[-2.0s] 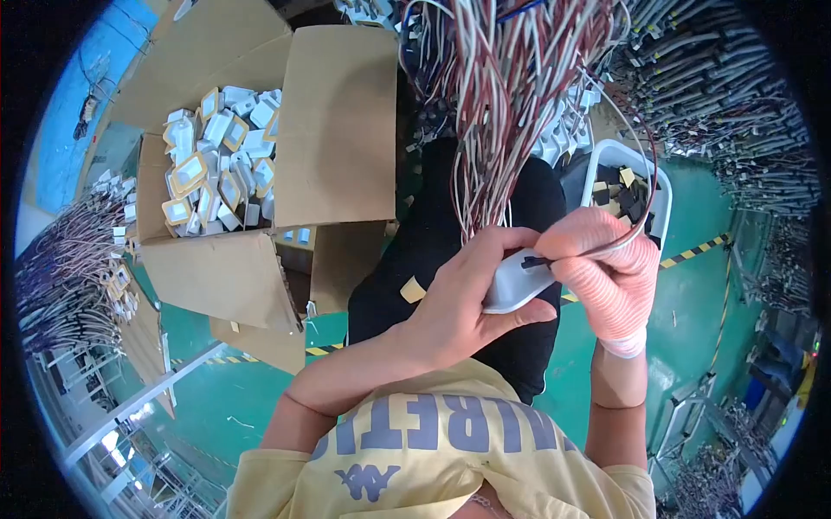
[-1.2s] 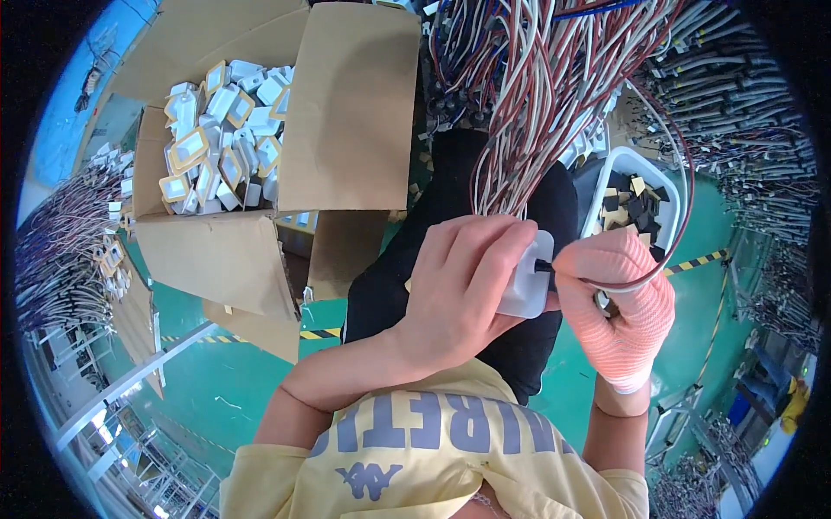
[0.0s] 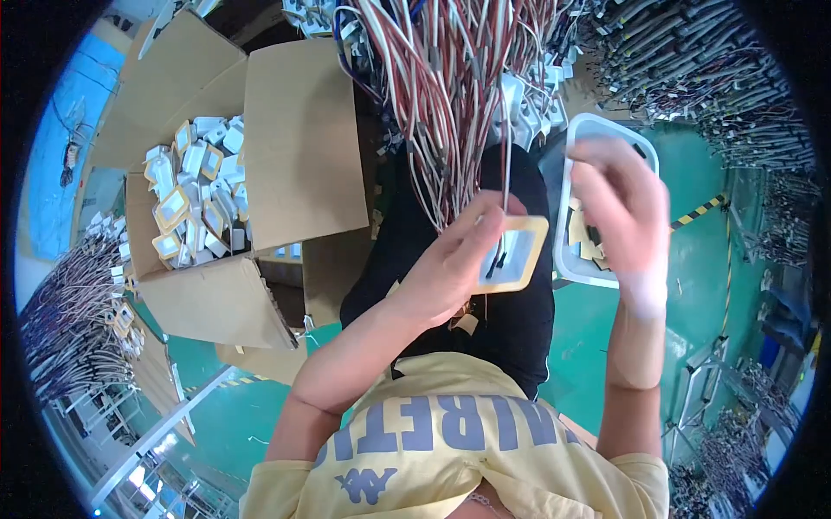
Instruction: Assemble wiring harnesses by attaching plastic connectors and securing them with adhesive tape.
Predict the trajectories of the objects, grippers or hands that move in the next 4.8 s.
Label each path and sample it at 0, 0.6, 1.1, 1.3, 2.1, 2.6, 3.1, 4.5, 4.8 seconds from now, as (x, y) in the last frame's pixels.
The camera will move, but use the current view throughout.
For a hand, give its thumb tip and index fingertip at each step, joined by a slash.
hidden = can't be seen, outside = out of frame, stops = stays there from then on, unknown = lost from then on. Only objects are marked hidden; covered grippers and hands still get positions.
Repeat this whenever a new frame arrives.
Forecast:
white plastic housing with yellow rim: (510, 254) (526, 158) (533, 155) (525, 154) (523, 165) (522, 170) (514, 166) (522, 118) (520, 118)
red and white wire pair: (504, 195) (527, 274) (548, 222) (532, 220) (515, 230) (514, 237) (468, 253) (500, 183) (502, 184)
left hand: (491, 205)/(521, 218) (491, 98)/(525, 109) (482, 297)/(489, 255) (473, 289)/(480, 253) (365, 221)/(503, 182) (479, 295)/(487, 185) (428, 296)/(448, 186) (479, 214)/(485, 224) (487, 216)/(493, 225)
right hand: (585, 173)/(571, 163) (530, 338)/(532, 341) (525, 251)/(513, 252) (511, 252)/(500, 252) (486, 256)/(488, 266) (478, 265)/(481, 271) (525, 203)/(504, 213) (553, 196)/(558, 189) (556, 195)/(553, 197)

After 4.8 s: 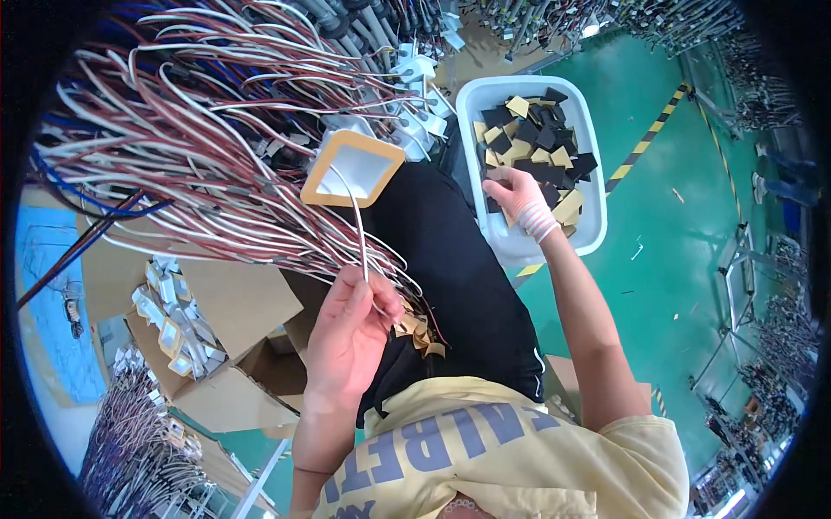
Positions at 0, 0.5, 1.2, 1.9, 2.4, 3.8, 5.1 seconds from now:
white plastic housing with yellow rim: (352, 169) (352, 181) (356, 179) (349, 205) (344, 209) (336, 210) (351, 224)
red and white wire pair: (362, 247) (382, 255) (399, 242) (380, 257) (388, 267) (365, 265) (378, 272)
black foam adhesive pad: hidden (532, 198) (417, 267) (424, 264) (396, 265) (460, 271) (381, 312)
nearly used-up gray tape roll: hidden (538, 237) hidden hidden hidden hidden (421, 348)
left hand: (356, 286)/(369, 289) (377, 288)/(391, 278) (395, 284)/(411, 274) (374, 298)/(392, 290) (388, 326)/(386, 316) (355, 302)/(347, 292) (385, 339)/(385, 314)
right hand: (488, 182)/(489, 183) (531, 208)/(525, 213) (520, 254)/(520, 235) (442, 284)/(446, 286) (405, 304)/(412, 302) (501, 261)/(472, 262) (383, 307)/(372, 292)

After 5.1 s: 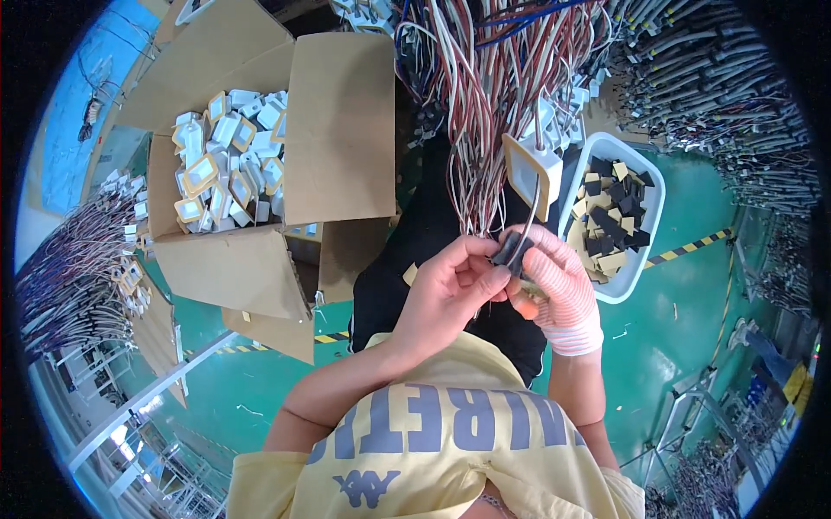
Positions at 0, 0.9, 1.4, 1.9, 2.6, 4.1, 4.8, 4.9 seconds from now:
white plastic housing with yellow rim: (532, 175) (560, 191) (534, 285) (509, 314) (503, 306) (508, 297) (497, 245) (496, 247)
red and white wire pair: (530, 221) (587, 252) (533, 235) (531, 242) (573, 242) (543, 236) (503, 277) (503, 278)
black foam adhesive pad: (512, 252) (583, 275) (528, 290) (502, 309) (514, 279) (517, 265) (485, 193) (485, 193)
nearly used-up gray tape roll: (532, 293) (587, 329) hidden hidden hidden hidden (510, 342) (506, 343)
left hand: (503, 274)/(504, 256) (547, 215)/(559, 174) (508, 276)/(540, 250) (473, 263)/(526, 279) (466, 271)/(525, 281) (467, 256)/(520, 278) (413, 199)/(503, 206) (414, 205)/(503, 211)
right hand: (533, 247)/(505, 233) (594, 284)/(567, 278) (544, 303)/(546, 301) (514, 268)/(520, 279) (560, 254)/(551, 275) (524, 259)/(514, 254) (508, 300)/(482, 320) (505, 302)/(487, 325)

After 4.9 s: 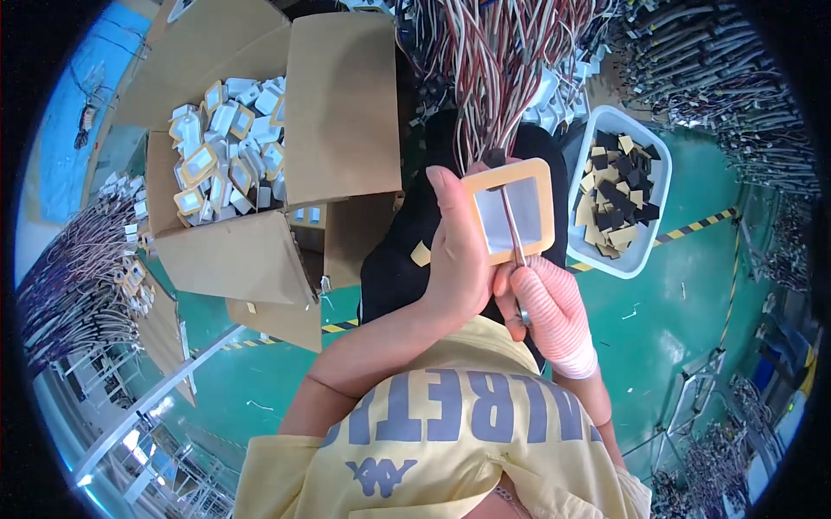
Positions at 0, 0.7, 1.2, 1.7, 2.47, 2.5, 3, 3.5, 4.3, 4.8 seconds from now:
white plastic housing with yellow rim: (509, 211) (477, 210) (508, 223) (492, 212) (497, 226) (497, 227) (506, 246) (513, 258) (508, 230) (503, 263)
red and white wire pair: (517, 247) (478, 159) (535, 169) (515, 143) (539, 174) (539, 176) (553, 189) (562, 193) (554, 162) (567, 205)
black foam adhesive pad: (493, 157) (476, 179) hidden hidden (518, 201) (518, 203) (522, 216) (532, 228) (524, 219) (534, 237)
nearly used-up gray tape roll: (523, 315) (578, 270) (565, 245) (552, 247) (551, 223) (554, 219) (561, 215) (569, 211) (535, 224) (514, 196)
left hand: (421, 168)/(513, 177) (475, 198)/(469, 158) (548, 254)/(546, 217) (519, 209)/(517, 200) (517, 248)/(501, 202) (518, 252)/(498, 202) (519, 251)/(500, 206) (518, 252)/(509, 220) (503, 256)/(490, 212) (523, 280)/(494, 238)
right hand: (521, 271)/(502, 297) (602, 225)/(550, 213) (650, 221)/(543, 193) (518, 252)/(546, 227) (550, 233)/(551, 229) (556, 230)/(555, 228) (531, 210)/(539, 217) (554, 239)/(516, 177) (540, 237)/(538, 226) (588, 276)/(573, 222)

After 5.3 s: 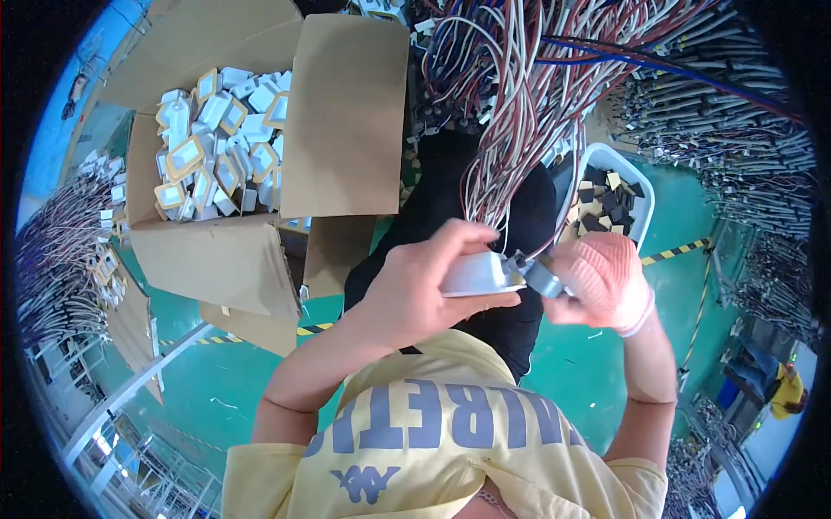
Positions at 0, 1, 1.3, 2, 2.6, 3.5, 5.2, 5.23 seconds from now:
white plastic housing with yellow rim: (480, 275) (468, 268) (480, 292) (497, 292) (502, 289) (463, 217) (502, 227) (500, 227)
red and white wire pair: (552, 237) (532, 223) (536, 229) (539, 245) (556, 251) (468, 223) hidden hidden
black foam adhesive pad: (515, 263) (497, 251) (508, 259) (512, 277) hidden hidden hidden hidden
nearly used-up gray tape roll: (543, 278) (588, 263) (572, 276) (571, 288) (580, 288) hidden hidden hidden
left hand: (513, 304)/(483, 254) (498, 288)/(484, 242) (491, 276)/(492, 258) (518, 311)/(511, 280) (528, 295)/(518, 278) (479, 178)/(483, 179) (143, 28)/(126, 33) (146, 27)/(129, 32)
right hand: (543, 293)/(555, 268) (581, 296)/(568, 313) (555, 276)/(544, 248) (532, 285)/(532, 290) (541, 302)/(546, 309) (534, 393)/(528, 381) (529, 208)/(520, 197) (532, 208)/(522, 197)

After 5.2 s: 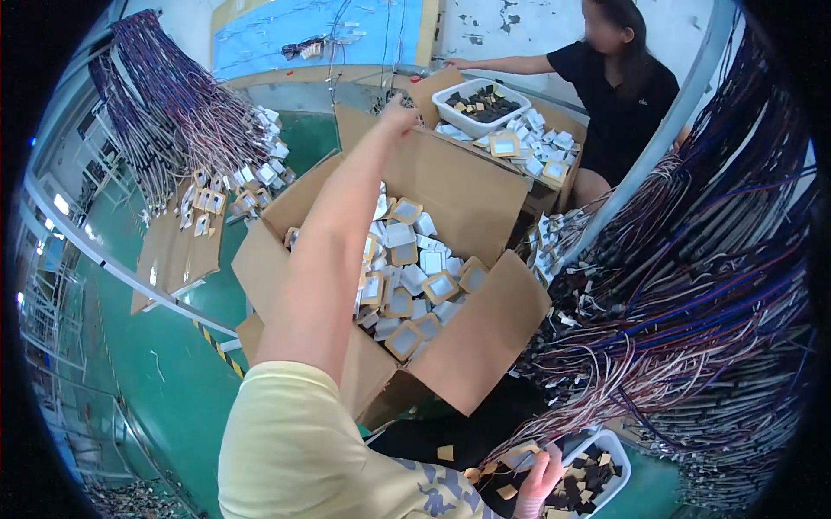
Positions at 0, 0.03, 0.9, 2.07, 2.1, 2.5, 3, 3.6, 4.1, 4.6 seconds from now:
white plastic housing with yellow rim: (521, 457) (519, 456) (536, 463) (534, 465) (534, 465) (535, 466) (535, 464) (538, 462) (552, 459) (552, 459)
full gray tape roll: hidden hidden hidden hidden hidden hidden hidden (493, 109) (540, 391) (541, 499)
left hand: (420, 111)/(406, 92) (421, 113)/(406, 94) (447, 114)/(435, 110) (520, 138)/(502, 119) (517, 136)/(500, 119) (511, 140)/(498, 129) (514, 140)/(507, 138) (517, 115)/(476, 95) (546, 381)/(569, 384) (529, 504)/(538, 486)
right hand: (546, 454)/(543, 444) (547, 455)/(545, 445) (557, 471)/(559, 454) (561, 479)/(557, 463) (561, 478)/(557, 463) (561, 477)/(559, 463) (561, 476)/(557, 463) (561, 474)/(556, 462) (535, 493)/(593, 471) (514, 500)/(550, 499)

